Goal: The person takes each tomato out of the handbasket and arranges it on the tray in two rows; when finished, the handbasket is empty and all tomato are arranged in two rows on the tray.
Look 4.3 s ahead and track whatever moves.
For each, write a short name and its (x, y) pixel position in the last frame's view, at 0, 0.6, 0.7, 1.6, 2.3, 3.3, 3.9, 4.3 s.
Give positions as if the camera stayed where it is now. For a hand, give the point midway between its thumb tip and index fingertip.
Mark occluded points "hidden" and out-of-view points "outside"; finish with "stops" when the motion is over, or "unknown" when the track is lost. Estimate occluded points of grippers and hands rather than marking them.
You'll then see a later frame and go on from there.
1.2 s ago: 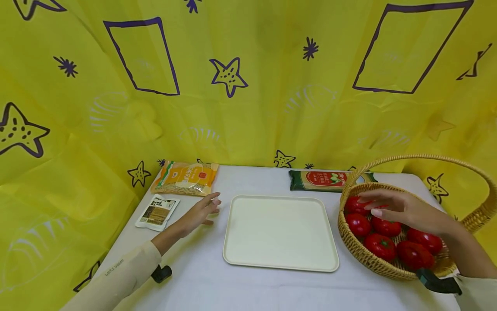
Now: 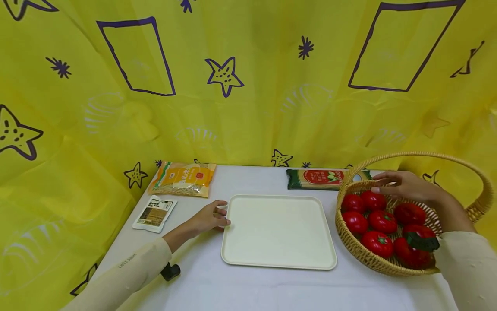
red tomato: (374, 200) (374, 200) (374, 200) (373, 200) (376, 201) (377, 198) (375, 207) (371, 217)
right hand: (378, 184) (377, 192) (377, 193) (376, 197) (380, 198) (381, 195) (378, 202) (373, 214)

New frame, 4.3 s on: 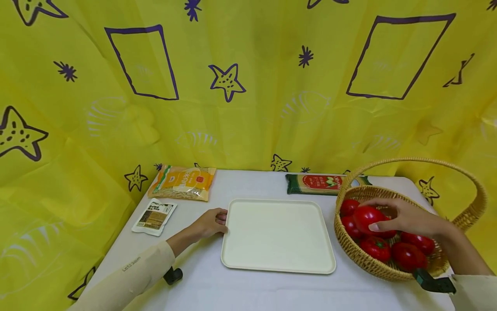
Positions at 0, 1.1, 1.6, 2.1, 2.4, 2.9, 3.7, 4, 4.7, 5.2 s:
red tomato: (370, 219) (333, 227) (317, 222) (305, 221) (297, 220) (288, 219) (275, 217) (274, 217) (267, 211) (261, 206)
right hand: (371, 218) (331, 227) (314, 224) (301, 219) (292, 220) (283, 216) (274, 216) (273, 217) (266, 212) (260, 207)

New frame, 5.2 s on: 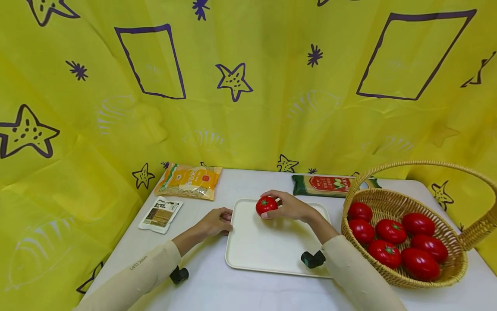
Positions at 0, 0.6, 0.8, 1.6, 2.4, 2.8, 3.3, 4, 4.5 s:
red tomato: (266, 207) (258, 205) (255, 203) (247, 203) (243, 202) stops
right hand: (265, 208) (257, 205) (255, 203) (248, 201) (247, 201) (248, 200) (257, 198) (282, 208) (315, 217)

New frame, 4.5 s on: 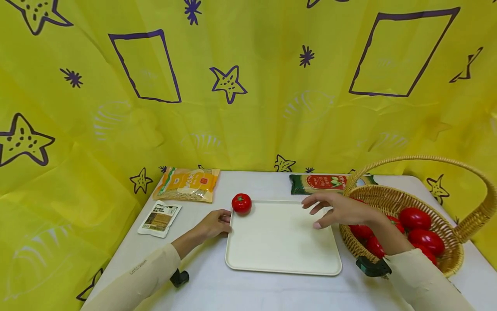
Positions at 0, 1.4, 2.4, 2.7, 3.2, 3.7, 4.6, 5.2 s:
red tomato: (359, 203) (359, 203) (357, 208) (357, 209) (360, 207) (361, 204) (365, 208) (362, 215)
right hand: (312, 215) (369, 198) (360, 206) (359, 207) (361, 204) (363, 201) (368, 204) (367, 210)

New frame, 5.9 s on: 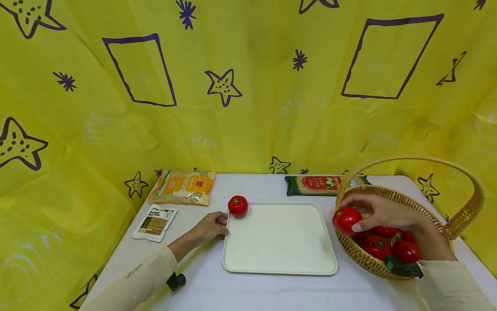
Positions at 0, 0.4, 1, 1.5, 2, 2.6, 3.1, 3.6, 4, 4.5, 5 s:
red tomato: (347, 221) (338, 224) (319, 225) (305, 223) (295, 221) (285, 215) (278, 212) (272, 210) (269, 208) (265, 207) (261, 206)
right hand: (352, 218) (340, 221) (321, 226) (306, 222) (296, 220) (285, 215) (278, 212) (273, 211) (270, 207) (265, 206) (262, 204)

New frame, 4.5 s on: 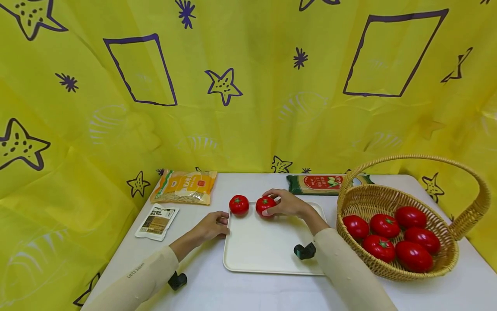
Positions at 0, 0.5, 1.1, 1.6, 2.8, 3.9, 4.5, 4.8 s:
right hand: (266, 205) (263, 204) (263, 204) (263, 204) (279, 205) (331, 220) (364, 213) (373, 204)

